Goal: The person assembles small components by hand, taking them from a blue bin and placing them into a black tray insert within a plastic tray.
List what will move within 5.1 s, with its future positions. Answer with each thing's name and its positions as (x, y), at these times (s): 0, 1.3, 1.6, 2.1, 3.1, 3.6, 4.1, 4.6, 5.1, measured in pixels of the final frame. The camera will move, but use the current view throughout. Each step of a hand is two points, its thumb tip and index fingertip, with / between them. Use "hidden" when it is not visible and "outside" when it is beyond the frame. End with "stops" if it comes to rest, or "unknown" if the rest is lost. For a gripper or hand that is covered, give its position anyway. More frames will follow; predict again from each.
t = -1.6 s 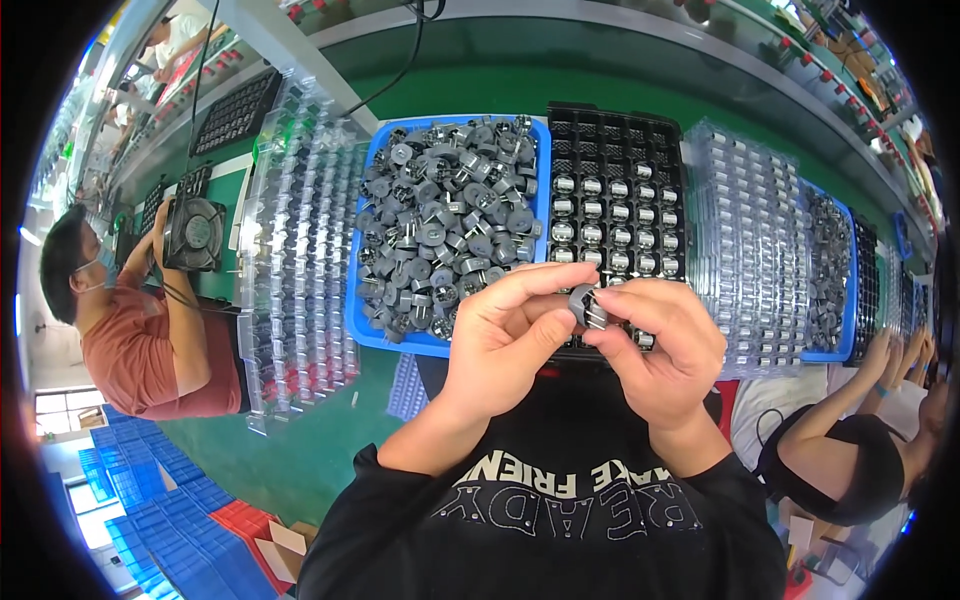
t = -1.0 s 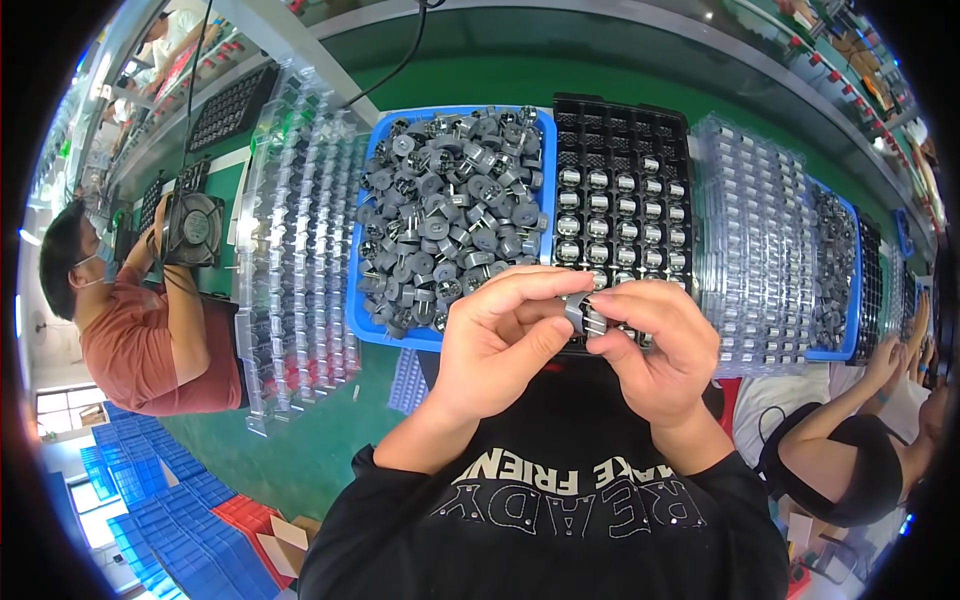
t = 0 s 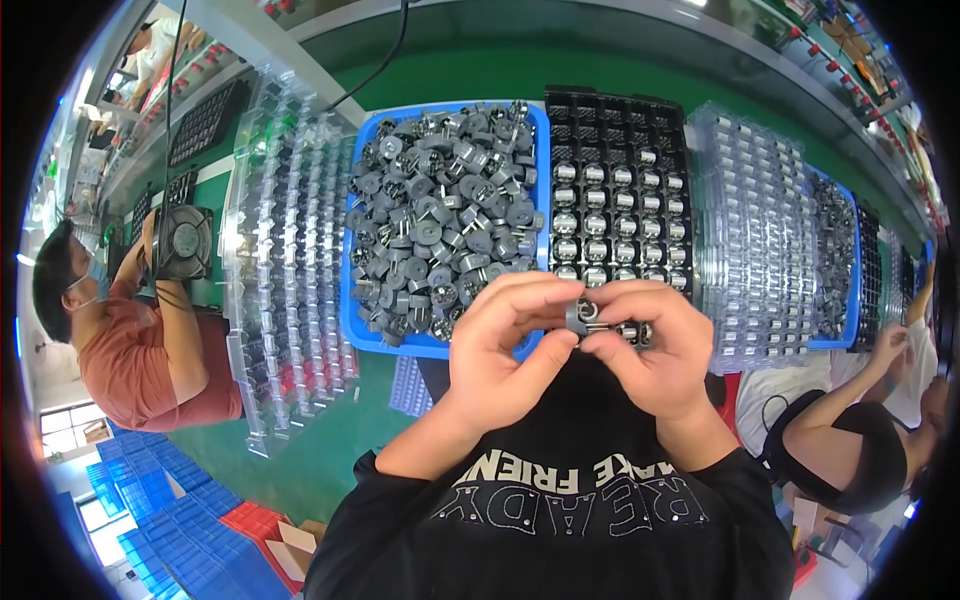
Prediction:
grey round pronged component: (582, 316) (672, 158) stops
grey round pronged component: hidden hidden (430, 211) (425, 206) (577, 226) (604, 284) (584, 322) (607, 223) (619, 152)
small silver metal cylinder: hidden hidden hidden hidden (612, 295) (626, 288) (590, 319) hidden hidden
left hand: (566, 335)/(571, 287) (417, 232)/(411, 195) (435, 227)/(422, 198) (432, 217)/(423, 192) (562, 227)/(591, 179) (602, 304)/(616, 241) (578, 338)/(578, 289) (437, 234)/(429, 215) (390, 219)/(401, 191)
right hand: (587, 334)/(603, 314) (764, 326)/(779, 315) (774, 328)/(786, 325) (777, 329)/(779, 320) (611, 312)/(621, 285) (606, 318)/(635, 279) (603, 331)/(615, 322) (636, 155)/(634, 146) (680, 206)/(684, 180)

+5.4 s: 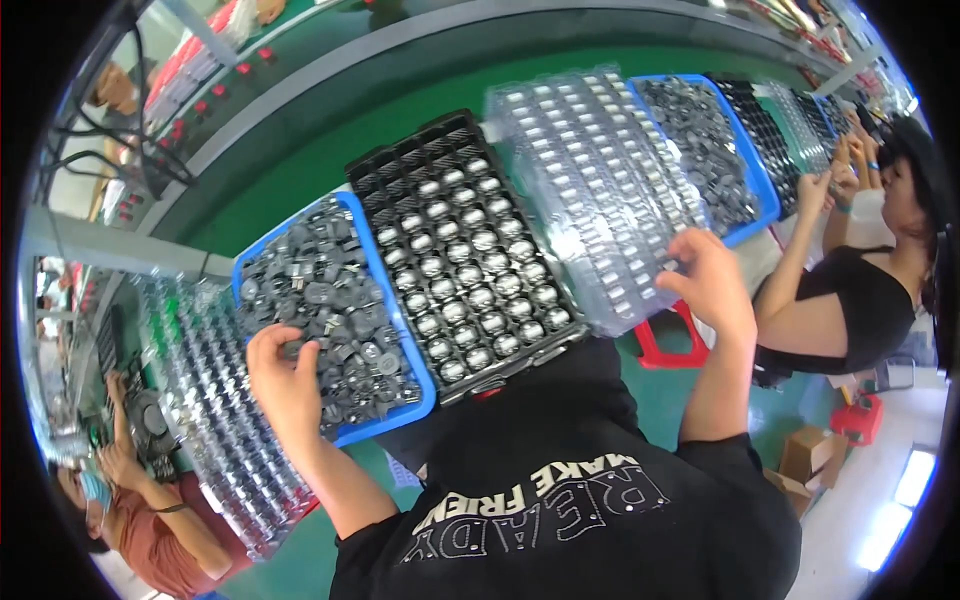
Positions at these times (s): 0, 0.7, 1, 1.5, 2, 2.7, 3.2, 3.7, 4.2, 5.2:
grey round pronged component: (291, 349) (286, 343) (284, 340) (384, 337) (401, 372) (399, 258) (401, 209) stops
grey round pronged component: hidden hidden hidden hidden hidden hidden hidden (331, 327) (301, 320) (377, 378)
small silver metal cylinder: hidden hidden hidden (470, 324) (404, 372) hidden hidden hidden hidden hidden
left hand: (309, 347)/(296, 336) (307, 336)/(299, 311) (297, 342)/(287, 322) (372, 368)/(360, 305) (408, 394)/(380, 344) (354, 340)/(327, 321) (328, 320)/(316, 316) (337, 321)/(324, 313) (311, 326)/(297, 308) (384, 400)/(370, 343)
right hand: (671, 280)/(681, 254) (690, 268)/(689, 266) (688, 264)/(685, 255) (482, 340)/(469, 319) (408, 391)/(399, 360) (428, 202)/(430, 196) (543, 232)/(531, 191) (695, 291)/(703, 280) (687, 267)/(685, 267) (392, 402)/(378, 367)

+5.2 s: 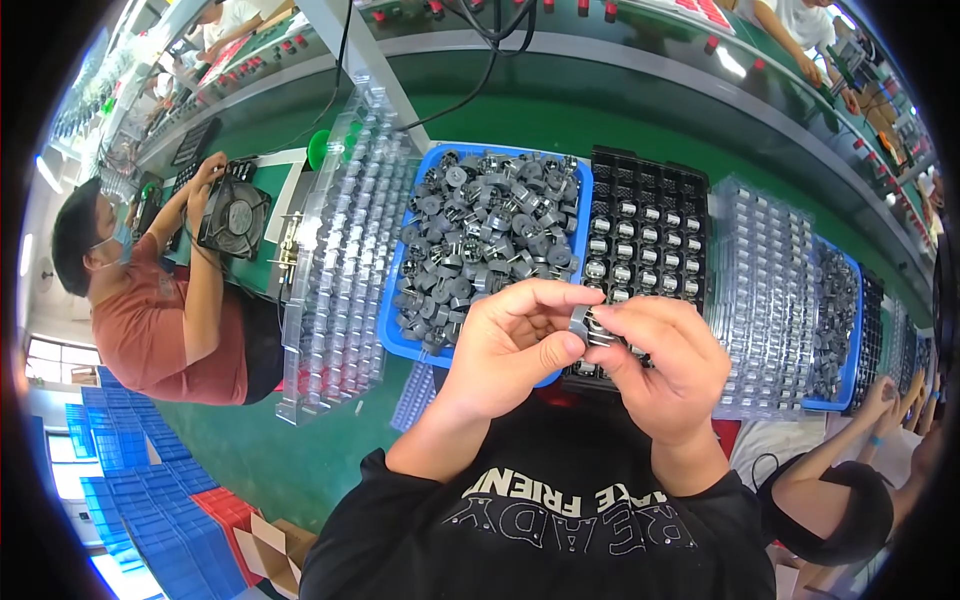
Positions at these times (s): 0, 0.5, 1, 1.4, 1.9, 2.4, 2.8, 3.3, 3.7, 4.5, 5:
grey round pronged component: (588, 324) (591, 265) (597, 225) (599, 201) stops
grey round pronged component: hidden hidden hidden hidden (518, 312) (571, 292) (615, 330) (593, 321) (609, 324) (589, 325) (589, 331)
small silver metal cylinder: hidden hidden hidden hidden hidden (718, 302) (626, 331) (606, 326) (605, 327) (603, 331) (599, 335)
left hand: (577, 345)/(584, 292) (561, 271)/(557, 228) (491, 200)/(485, 186) (464, 195)/(470, 180) (528, 312)/(533, 281) (559, 306)/(573, 265) (604, 343)/(613, 298) (587, 340)/(597, 297) (603, 333)/(614, 296) (581, 341)/(597, 295) (583, 356)/(589, 306)
right hand: (583, 352)/(604, 315) (608, 268)/(614, 259) (605, 216)/(607, 202) (777, 298)/(790, 286) (796, 313)/(798, 306) (723, 310)/(731, 289) (612, 353)/(634, 318) (595, 352)/(616, 319) (612, 340)/(630, 316) (588, 351)/(608, 320) (589, 357)/(608, 324)

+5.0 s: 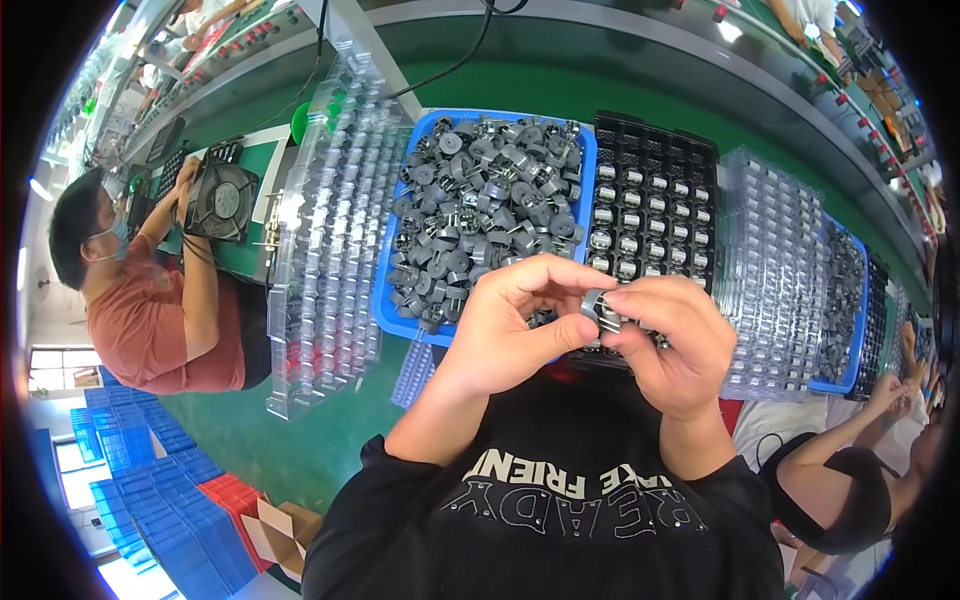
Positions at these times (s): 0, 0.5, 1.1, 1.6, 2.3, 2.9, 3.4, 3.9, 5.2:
grey round pronged component: (600, 310) (594, 305) (595, 302) (659, 214) (655, 161) stops
grey round pronged component: hidden hidden hidden hidden hidden (533, 265) (601, 303) (609, 317) hidden
left hand: (593, 337)/(598, 282) (587, 331)/(596, 278) (591, 327)/(592, 277) (491, 170)/(483, 146) (429, 155)/(436, 136) (520, 283)/(540, 229) (574, 288)/(603, 271) (593, 311)/(609, 281) outside
right hand: (600, 338)/(620, 302) (596, 325)/(613, 289) (598, 318)/(611, 293) (676, 218)/(680, 215) (696, 171)/(697, 155) (807, 241)/(808, 236) (745, 280)/(746, 259) (607, 338)/(625, 308) (686, 168)/(684, 158)

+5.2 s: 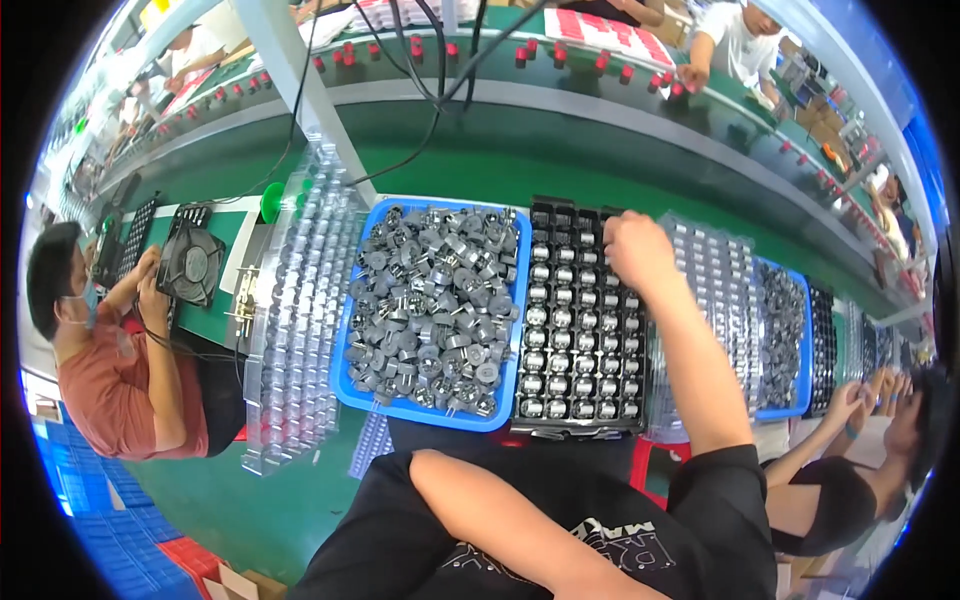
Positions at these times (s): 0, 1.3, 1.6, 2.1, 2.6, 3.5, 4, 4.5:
grey round pronged component: hidden (434, 246) (478, 292) (573, 392) (557, 400) (540, 343) (541, 308) (543, 267)
left hand: outside (436, 263)/(446, 242) (488, 316)/(504, 288) (546, 382)/(565, 369) (538, 398)/(557, 380) (527, 381)/(519, 337) unknown
right hand: (620, 243)/(619, 234) (735, 281)/(739, 273) (745, 273)/(747, 265) (583, 400)/(594, 376) (548, 425)/(573, 388) (563, 337)/(572, 331) (575, 246)/(573, 234) (583, 337)/(585, 292)

